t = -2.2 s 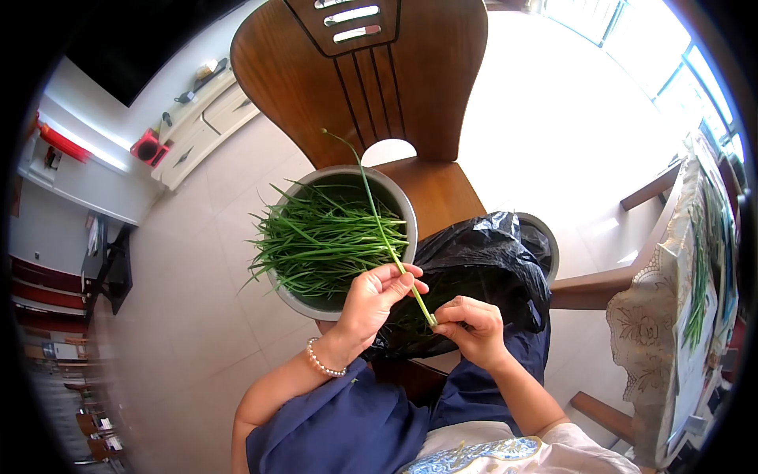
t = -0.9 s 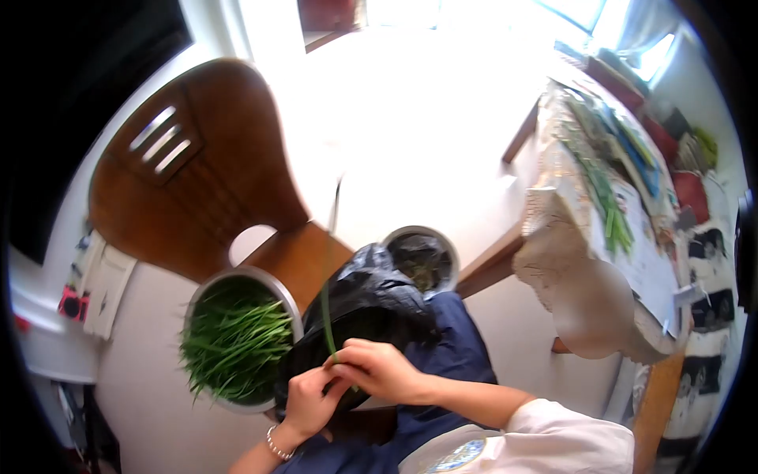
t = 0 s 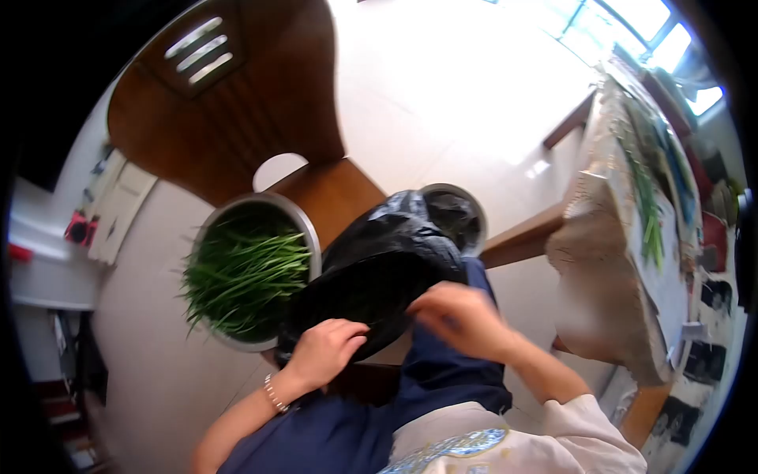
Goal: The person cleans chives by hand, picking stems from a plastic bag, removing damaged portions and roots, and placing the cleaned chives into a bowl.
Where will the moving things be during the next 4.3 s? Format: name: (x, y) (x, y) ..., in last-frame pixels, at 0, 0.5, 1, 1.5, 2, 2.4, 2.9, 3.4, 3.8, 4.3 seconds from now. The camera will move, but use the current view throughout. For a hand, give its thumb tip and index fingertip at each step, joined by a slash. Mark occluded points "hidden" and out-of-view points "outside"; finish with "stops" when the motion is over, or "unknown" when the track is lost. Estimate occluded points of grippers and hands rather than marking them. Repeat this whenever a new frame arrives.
left hand: (362, 339)/(363, 331) (358, 361)/(357, 350) (360, 342)/(356, 328) (363, 347)/(361, 329) (363, 349)/(366, 340) (357, 327)/(349, 301) (353, 331)/(348, 309) (367, 347)/(367, 337) stops
right hand: (433, 313)/(426, 306) (400, 270)/(398, 262) unknown

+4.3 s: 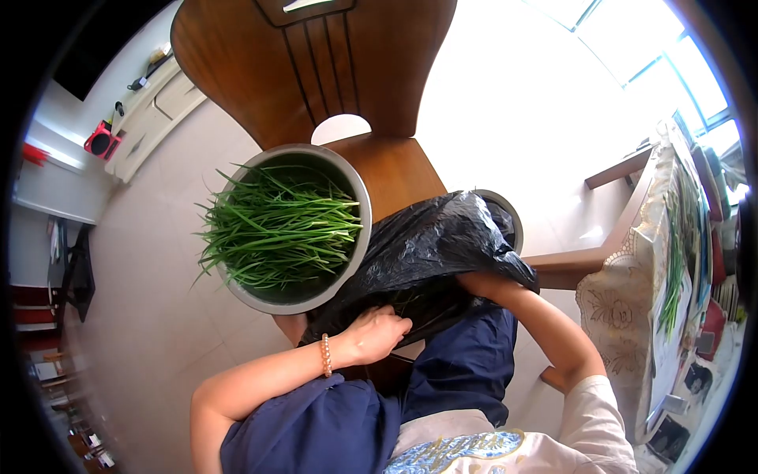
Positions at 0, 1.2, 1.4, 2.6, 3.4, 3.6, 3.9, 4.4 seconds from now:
left hand: (400, 337)/(400, 333) (404, 329)/(403, 317) (401, 310)/(398, 291) (396, 291)/(389, 285) (393, 290)/(393, 292) stops
right hand: (453, 269)/(449, 256) (451, 265)/(452, 246) (457, 260)/(457, 244) (441, 275)/(444, 258) (437, 281)/(427, 272) (415, 283)/(413, 278) (431, 269)/(429, 267) (417, 275)/(414, 277)

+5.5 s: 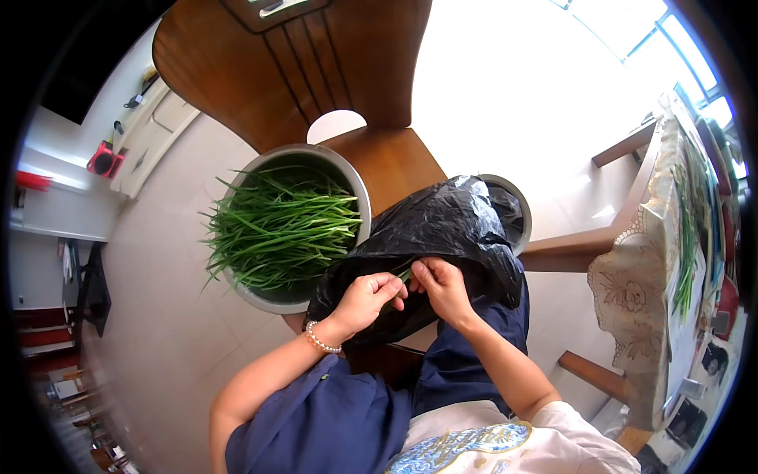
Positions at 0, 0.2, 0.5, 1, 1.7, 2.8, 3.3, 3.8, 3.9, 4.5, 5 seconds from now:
thin leafy chive stem: (402, 277) (399, 277) (408, 290) (375, 260) (348, 252) (349, 253) (336, 256) (341, 262) (341, 262) (327, 256) (328, 256)
left hand: (402, 281)/(404, 298) (396, 282)/(400, 300) (407, 294)/(413, 306) (355, 248)/(363, 240) (320, 238)/(323, 226) (328, 240)/(333, 234) (300, 236)/(304, 229) (312, 240)/(315, 232) (312, 240)/(316, 232) (292, 238)/(296, 232) (293, 238)/(298, 232)
right hand: (414, 265)/(411, 275) (445, 254)/(436, 262) (429, 273)/(426, 268) (408, 285)/(396, 277) (432, 286)/(421, 278) (436, 270)/(433, 279) (420, 271)/(415, 271) (423, 276)/(423, 263) (419, 276)/(420, 266) (415, 302)/(413, 286) (403, 306)/(407, 305)

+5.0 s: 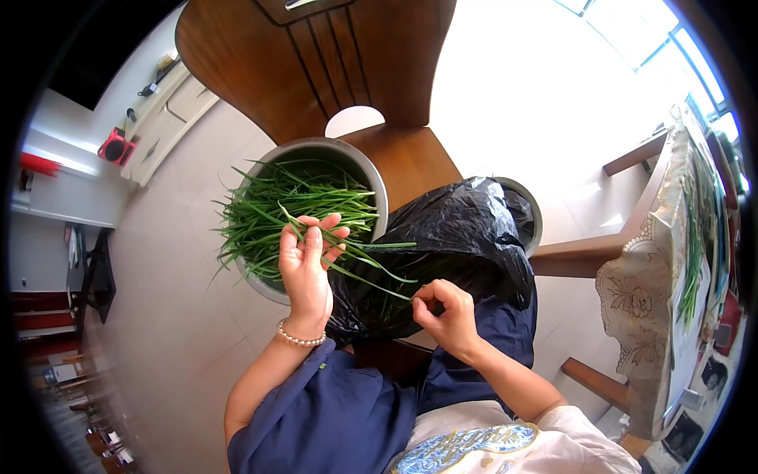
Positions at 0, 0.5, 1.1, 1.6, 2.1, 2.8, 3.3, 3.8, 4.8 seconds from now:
thin leafy chive stem: (347, 248) (351, 261) (190, 198) hidden hidden hidden hidden hidden hidden
left hand: (313, 227)/(318, 222) (307, 226)/(318, 214) (181, 197)/(189, 172) (406, 296)/(406, 286) (416, 308)/(415, 283) (401, 280)/(394, 280) (408, 285)/(403, 283) (415, 281)/(411, 284) (412, 279)/(408, 276)
right hand: (418, 301)/(422, 300) (435, 274)/(431, 278) (428, 286)/(427, 275) (444, 302)/(439, 287) (446, 267)/(436, 255) (449, 269)/(458, 251) (453, 260)/(447, 265) (445, 271)/(446, 269) (435, 279)/(443, 270)

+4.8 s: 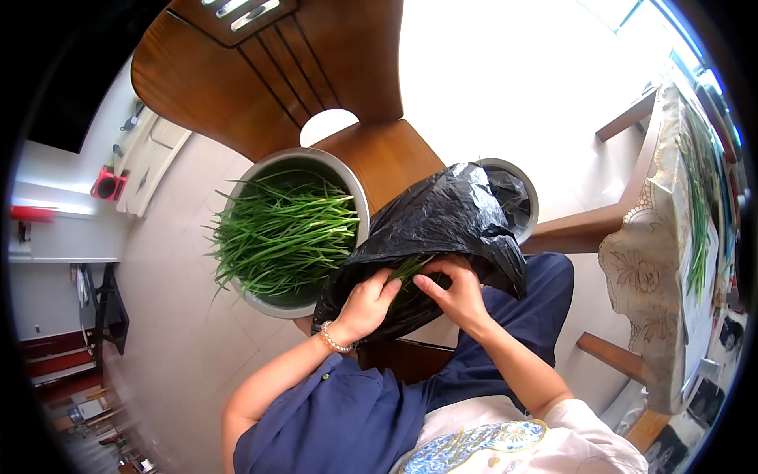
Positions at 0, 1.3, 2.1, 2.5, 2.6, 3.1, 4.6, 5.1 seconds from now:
small bunch of chives: (402, 273) (394, 282) (398, 280) (404, 285) (405, 285) (407, 288) (393, 280) (394, 284)
left hand: (398, 281)/(396, 278) (405, 286)/(403, 290) (398, 286)/(398, 295) (402, 289)/(408, 300) (403, 290)/(410, 301) (405, 293)/(413, 299) (402, 282)/(402, 287) (407, 288)/(404, 284)
right hand: (421, 278)/(430, 267) (427, 273)/(425, 272) (450, 252)/(448, 249) (427, 270)/(424, 266) (424, 272)/(422, 271) (424, 273)/(418, 267) (421, 278)/(419, 266) (413, 282)/(415, 278)

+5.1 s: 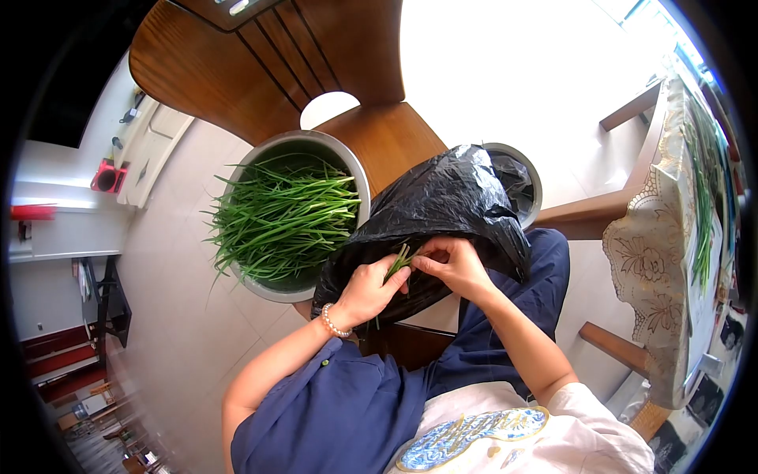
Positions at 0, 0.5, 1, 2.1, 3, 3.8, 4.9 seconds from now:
small bunch of chives: (396, 265) (391, 264) (386, 265) (375, 265) (369, 270) (377, 271) (383, 271)
left hand: (409, 270)/(405, 266) (405, 264)/(402, 257) (402, 264)/(398, 260) (392, 255)/(393, 254) (383, 253)/(387, 252) (387, 259)/(394, 259) (396, 272)/(386, 268)
right hand: (415, 264)/(417, 260) (422, 272)/(422, 272) (427, 261)/(425, 260) (422, 257)/(424, 252) (458, 234)/(450, 239) (418, 263)/(399, 255) (416, 255)/(413, 260)

